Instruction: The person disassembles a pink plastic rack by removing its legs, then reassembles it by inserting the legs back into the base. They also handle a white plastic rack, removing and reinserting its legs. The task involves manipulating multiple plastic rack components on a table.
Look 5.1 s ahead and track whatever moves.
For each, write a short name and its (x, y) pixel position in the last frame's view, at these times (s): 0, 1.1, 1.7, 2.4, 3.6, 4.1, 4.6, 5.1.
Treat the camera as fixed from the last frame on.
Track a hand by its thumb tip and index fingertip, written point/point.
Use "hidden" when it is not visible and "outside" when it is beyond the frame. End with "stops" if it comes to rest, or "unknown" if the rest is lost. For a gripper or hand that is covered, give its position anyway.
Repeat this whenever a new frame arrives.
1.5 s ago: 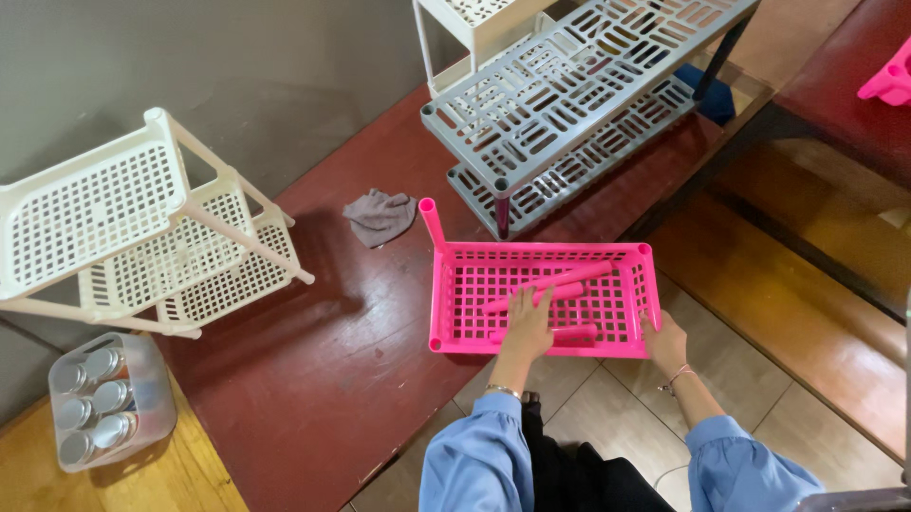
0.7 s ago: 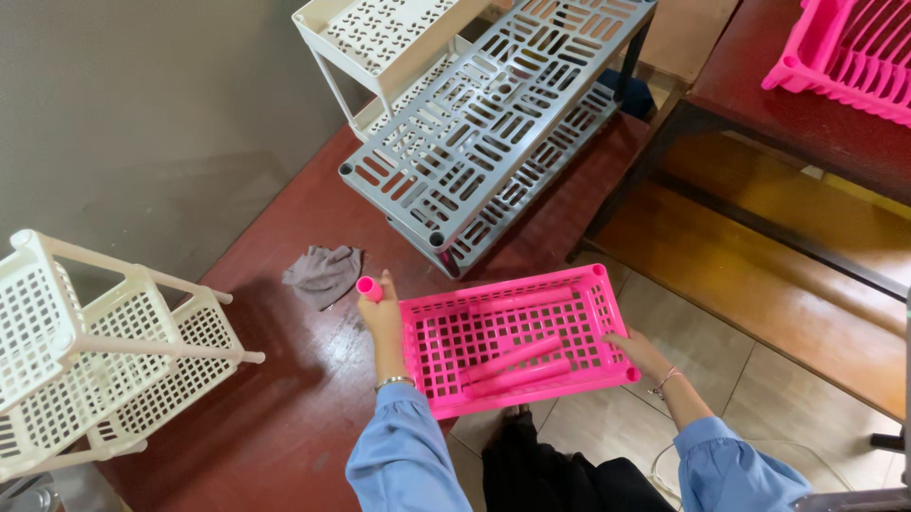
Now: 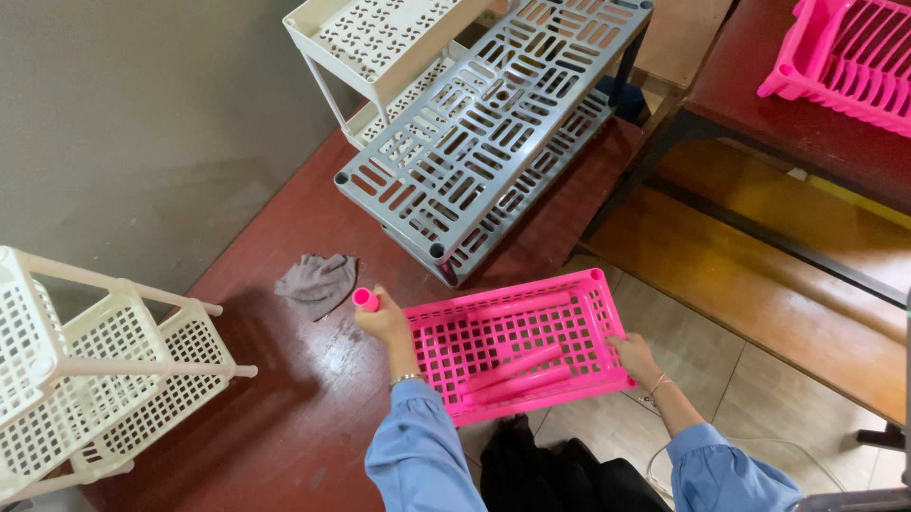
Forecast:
pink lattice basket tray: (510, 348) (501, 344) (488, 340) (488, 338) (482, 349) (484, 348) (530, 341) (727, 337)
pink tube leg: (372, 304) (360, 298) (341, 308) (325, 320) (482, 337) (502, 344) outside outside
pink tube leg: (518, 306) (518, 306) (518, 306) (518, 306) (518, 306) (493, 330) outside outside
pink tube leg: (512, 368) (512, 368) (512, 368) (512, 368) (512, 368) (496, 361) outside outside
pink tube leg: (520, 384) (520, 384) (520, 384) (520, 384) (520, 384) (506, 377) outside outside
left hand: (376, 288)/(383, 300) (378, 283)/(373, 296) (343, 288)/(353, 300) (325, 300)/(338, 313) (518, 336)/(487, 299) (519, 376)/(488, 328) (483, 338)/(473, 323) (605, 340)/(578, 296)
right hand: (603, 336)/(598, 340) (595, 327)/(588, 331) (579, 320)/(574, 322) (581, 318)/(576, 320) (571, 318)/(566, 320) (570, 317)/(566, 322) (627, 315)/(625, 324) (851, 346)/(832, 338)

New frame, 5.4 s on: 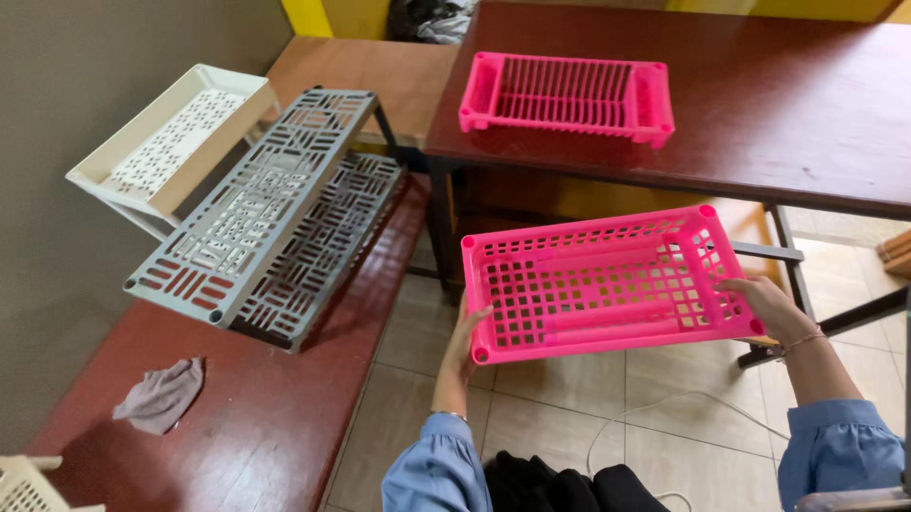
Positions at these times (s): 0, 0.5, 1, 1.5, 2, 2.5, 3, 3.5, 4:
pink lattice basket tray: (609, 284) (743, 276) (824, 206) (883, 165) (901, 121) (904, 78) (890, 45) (877, 32) (865, 38)
left hand: (490, 313)/(480, 281) (587, 300)/(585, 255) (661, 245)/(660, 201) (702, 206)/(706, 172) (722, 172)/(714, 147) (743, 123)/(717, 102) (740, 92)/(721, 78) (735, 80)/(717, 70) (757, 92)/(734, 62)
right hand: (718, 284)/(709, 285) (862, 311)/(838, 308) outside outside outside outside outside (902, 131)/outside (891, 119)/outside

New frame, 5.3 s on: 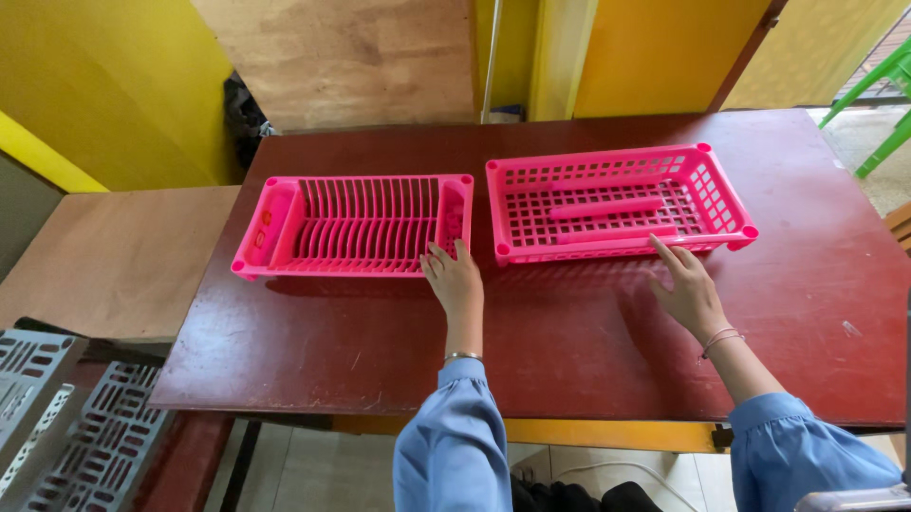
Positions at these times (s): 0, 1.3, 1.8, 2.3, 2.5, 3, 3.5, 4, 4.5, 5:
pink slotted dish rack tray: (359, 225) (360, 182) (360, 182) (360, 182) (360, 182) hidden hidden hidden hidden hidden
left hand: (466, 254)/(454, 240) (441, 314)/(400, 288) (326, 373)/(278, 360) (176, 485)/(114, 494) outside outside outside outside outside outside
right hand: (649, 276)/(655, 233) (535, 309)/(549, 257) (396, 353)/(395, 299) (194, 479)/(166, 433) (139, 505)/(104, 465) outside outside outside outside outside

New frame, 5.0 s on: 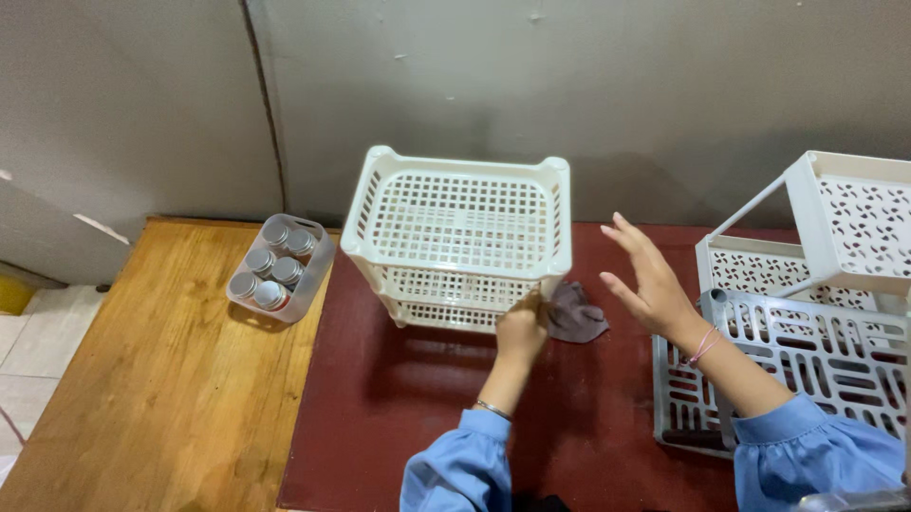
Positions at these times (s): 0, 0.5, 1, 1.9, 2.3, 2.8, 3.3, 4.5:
white three-tier lattice rack: (458, 242) (484, 269) (545, 263) (543, 269) (545, 281) (575, 300) (608, 279) (625, 277)
left hand: (545, 300)/(541, 297) (589, 323)/(582, 334) (590, 333)/(591, 343) (592, 347)/(589, 344) (591, 368)/(556, 341) (692, 344)/(697, 297) (661, 355)/(681, 322) (656, 363)/(679, 334)
right hand: (600, 283)/(605, 230) (563, 314)/(577, 299) (559, 336)/(586, 336) (552, 358)/(579, 348) (636, 335)/(662, 257) (663, 317)/(645, 292) (636, 350)/(630, 334) (653, 367)/(663, 346)

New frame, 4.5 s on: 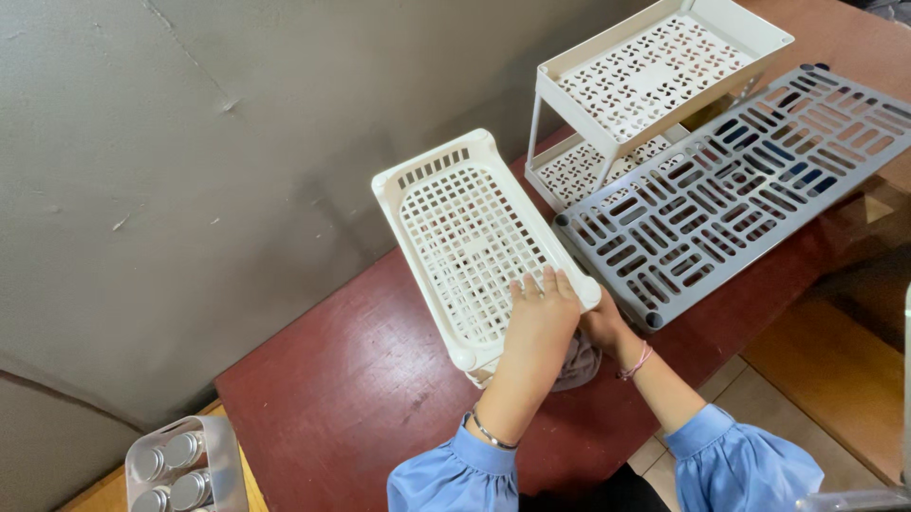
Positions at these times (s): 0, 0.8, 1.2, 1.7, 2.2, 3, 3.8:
white three-tier lattice rack: (481, 256) (494, 253) (476, 256) (424, 280) (422, 284) (430, 322) (454, 330)
gray-mauve cloth: (578, 364) (578, 364) (578, 364) (578, 364) (544, 343) (648, 226) (648, 226)
left hand: (556, 303)/(554, 267) (569, 330)/(592, 309) (579, 358)/(539, 324) (507, 349)/(497, 353) (500, 358)/(492, 371) (361, 392)/(359, 383) (370, 324)/(377, 330)
right hand: (562, 300)/(557, 277) (565, 339)/(562, 304) (564, 334)/(560, 292) (561, 345)/(561, 321) (549, 358)/(557, 330) (559, 305)/(565, 292) (569, 318)/(581, 348)

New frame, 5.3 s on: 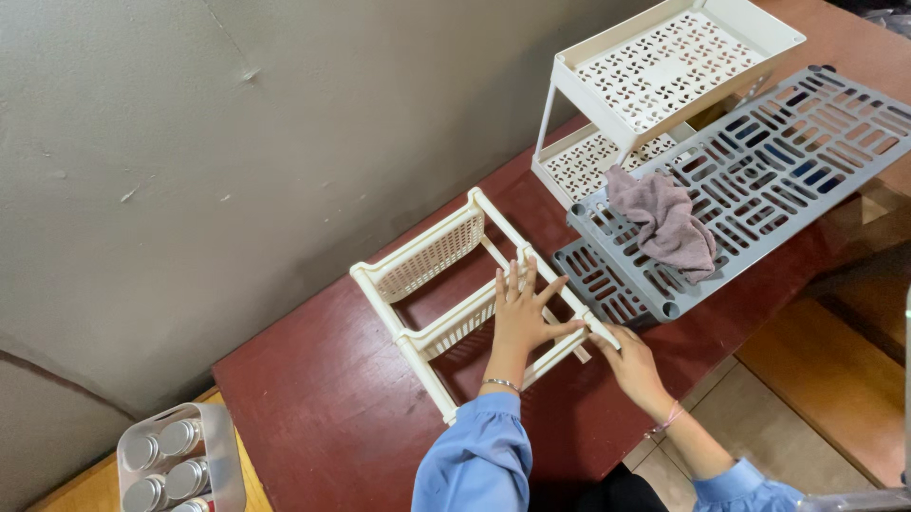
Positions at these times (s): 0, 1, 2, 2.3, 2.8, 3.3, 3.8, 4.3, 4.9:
white three-tier lattice rack: (473, 310) (473, 309) (468, 310) (468, 309) (468, 309) (468, 309) (469, 302) (471, 306) (471, 291)
short white rack leg: (605, 334) (604, 337) (634, 369) (684, 361) (702, 344) (689, 330) (698, 331) stops
left hand: (585, 328)/(563, 276) (584, 328)/(562, 276) (585, 323)/(563, 276) (651, 340)/(627, 316) (641, 325)/(619, 317) (639, 320)/(621, 312) (612, 318)/(584, 301) (522, 345)/(492, 335) (449, 401)/(462, 405)
right hand: (601, 333)/(600, 328) (596, 342)/(608, 328) (625, 376)/(626, 355) (668, 363)/(677, 355) (691, 345)/(698, 337) (674, 335)/(680, 316) (646, 343)/(651, 339) (579, 358)/(581, 333) (528, 359)/(533, 341)

